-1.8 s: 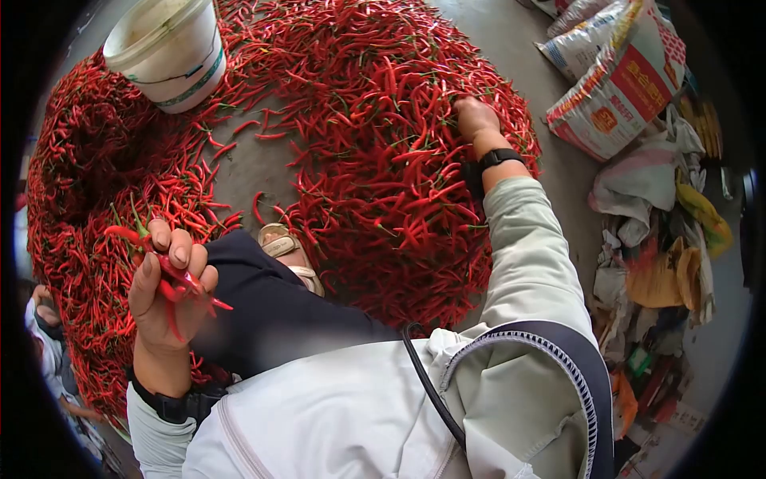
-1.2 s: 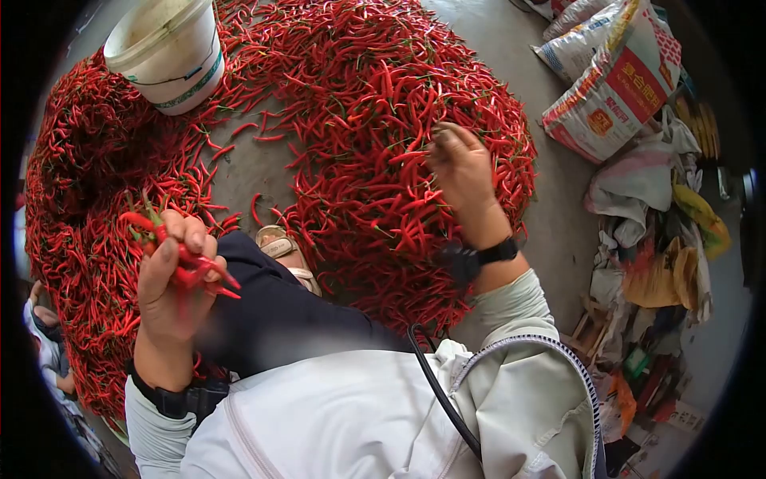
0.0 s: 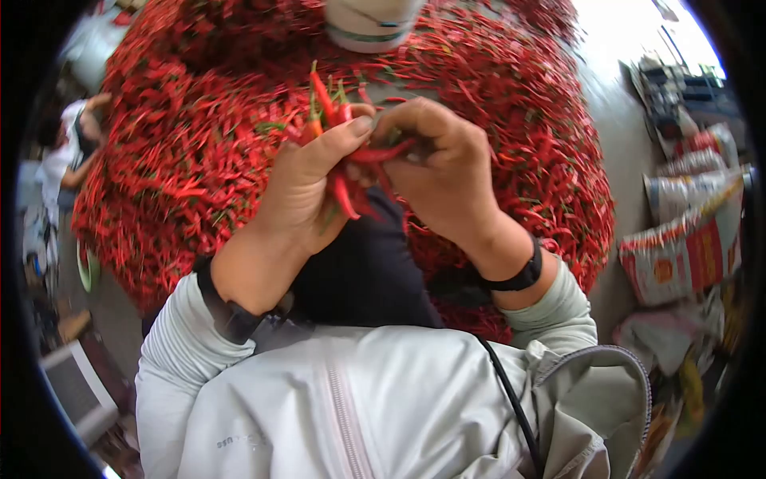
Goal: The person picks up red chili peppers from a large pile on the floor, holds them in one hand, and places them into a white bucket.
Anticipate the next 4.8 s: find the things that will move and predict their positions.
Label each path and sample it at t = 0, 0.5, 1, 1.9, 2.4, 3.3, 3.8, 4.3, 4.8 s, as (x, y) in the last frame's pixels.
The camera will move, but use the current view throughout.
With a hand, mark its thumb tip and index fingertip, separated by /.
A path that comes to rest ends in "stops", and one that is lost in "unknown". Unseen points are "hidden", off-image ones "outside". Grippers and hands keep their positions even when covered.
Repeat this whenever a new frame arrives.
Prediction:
bunch of red chili peppers: (341, 150) (117, 268) (146, 249) (175, 239) (169, 250) (173, 220) (160, 226) (157, 205) (154, 181)
left hand: (353, 116)/(364, 112) (97, 253)/(99, 251) (140, 237)/(141, 238) (170, 225)/(177, 220) (166, 239)/(175, 231) (161, 206)/(165, 203) (146, 206)/(151, 201) unknown
right hand: (381, 157)/(383, 134) (109, 245)/(92, 218) (146, 238)/(139, 219) (292, 192)/(279, 169) (281, 172)/(287, 168) (329, 166)/(325, 148) (354, 157)/(341, 151) unknown

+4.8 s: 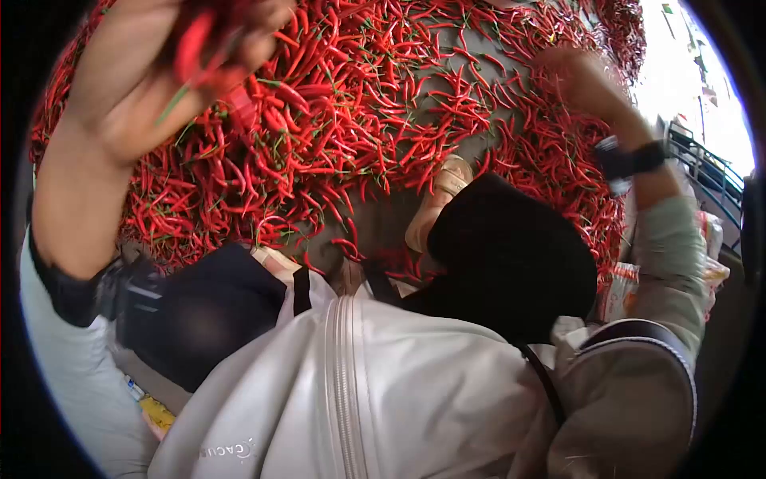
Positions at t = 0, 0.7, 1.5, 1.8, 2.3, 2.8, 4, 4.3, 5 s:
bunch of red chili peppers: (213, 42) (381, 53) (442, 134) (443, 134) (437, 142) (365, 116) (377, 134) (369, 134) (375, 140)
left hand: outside (386, 19)/(395, 26) (454, 122)/(451, 115) (453, 118)/(450, 110) (454, 124)/(448, 115) (372, 94)/(372, 93) (380, 112)/(380, 106) (375, 114)/(376, 108) (384, 121)/(384, 119)
right hand: (555, 81)/(541, 50) (432, 126)/(426, 123) (469, 138)/(472, 125) (465, 145)/(466, 129) (453, 143)/(451, 134) (455, 164)/(447, 140) (492, 154)/(487, 143) (436, 158)/(427, 145) (425, 165)/(415, 155)

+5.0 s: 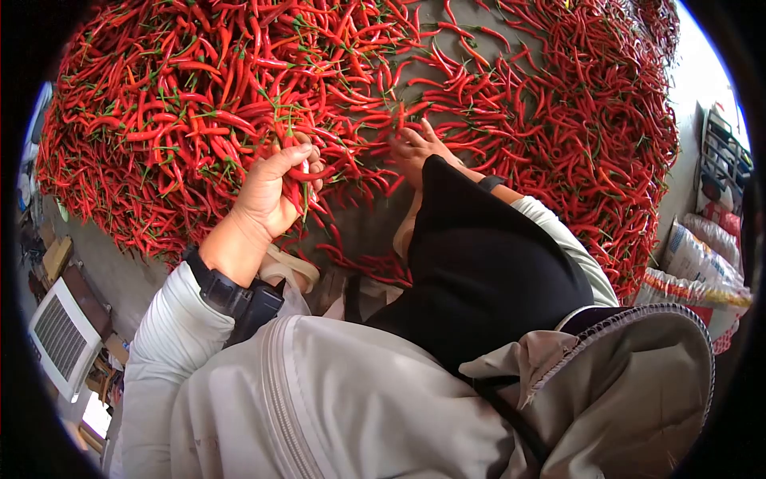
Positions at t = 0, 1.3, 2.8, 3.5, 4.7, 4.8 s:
bunch of red chili peppers: (297, 170) (322, 160) (312, 165) (288, 159) (277, 158) (281, 161)
left hand: (305, 146)/(309, 140) (329, 134)/(334, 135) (314, 146)/(319, 138) (290, 142)/(296, 129) (276, 142)/(282, 129) (278, 142)/(285, 130)
right hand: (405, 167)/(394, 156) (437, 130)/(436, 122) (449, 107)/(430, 77) (412, 154)/(397, 143) (459, 116)/(456, 94) (463, 126)/(459, 105)

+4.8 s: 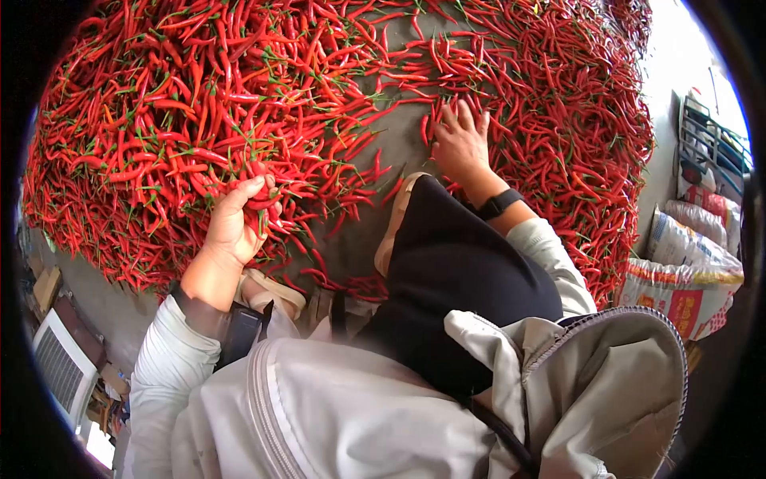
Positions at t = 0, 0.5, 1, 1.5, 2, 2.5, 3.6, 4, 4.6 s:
bunch of red chili peppers: (260, 198) (248, 200) (263, 201) (263, 197) (256, 189) (260, 187) (324, 185) (337, 175) (279, 168)
left hand: (256, 180)/(261, 167) (246, 180)/(252, 171) (255, 184)/(260, 172) (260, 179)/(265, 171) (253, 167)/(260, 161) (260, 167)/(265, 157) (332, 167)/(335, 153) (345, 159)/(339, 144) (277, 146)/(280, 133)
right hand: (435, 144)/(430, 124) (379, 169)/(363, 156) (371, 219)/(355, 214) (450, 149)/(450, 139) (388, 177)/(371, 164) (450, 145)/(453, 143) (400, 146)/(401, 134) (401, 160)/(393, 148) (466, 188)/(457, 180)

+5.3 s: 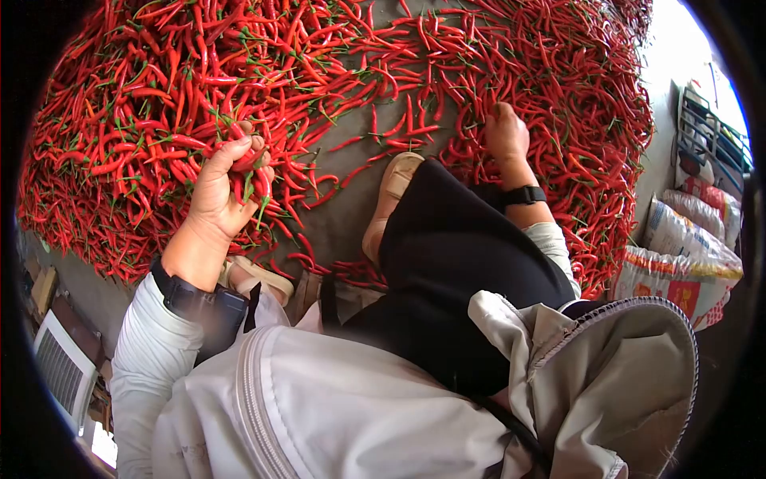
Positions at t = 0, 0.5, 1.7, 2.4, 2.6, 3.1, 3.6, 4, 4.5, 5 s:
bunch of red chili peppers: (248, 164) hidden (324, 94) outside outside hidden hidden hidden hidden hidden
right hand: (487, 115)/(496, 108) (436, 135)/(432, 129) (345, 60)/(331, 55) outside unknown

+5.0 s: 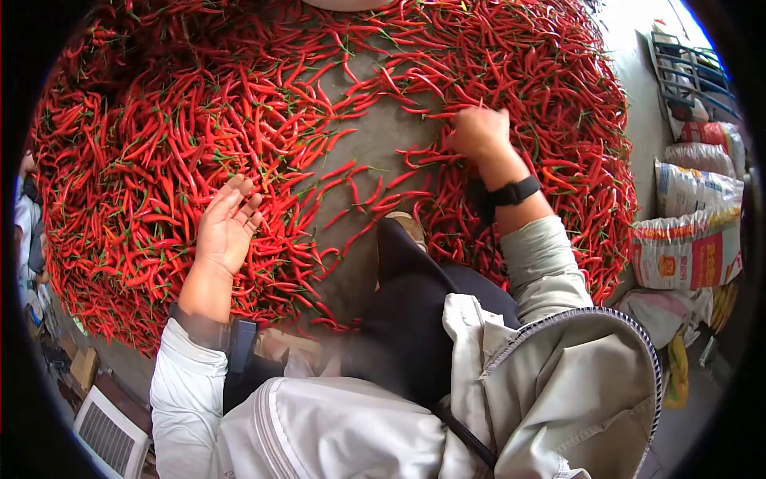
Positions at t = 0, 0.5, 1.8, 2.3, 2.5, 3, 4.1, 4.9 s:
small chili pepper with green stem: hidden hidden (322, 225) (244, 249) (249, 243) (262, 250) (276, 267) (252, 269)
left hand: (233, 193)/(240, 177) (250, 197)/(256, 181) (314, 205)/(325, 199) (222, 222)/(233, 224) (233, 216)/(239, 211) (248, 219)/(254, 207) (268, 226)/(275, 222) (228, 220)/(245, 221)
right hand: (459, 134)/(461, 131) (442, 106)/(443, 105) (335, 225)/(327, 212) (305, 160)/(285, 146) (369, 133)/(353, 117) (425, 191)/(410, 181) (453, 148)/(451, 144) (293, 191)/(266, 188)

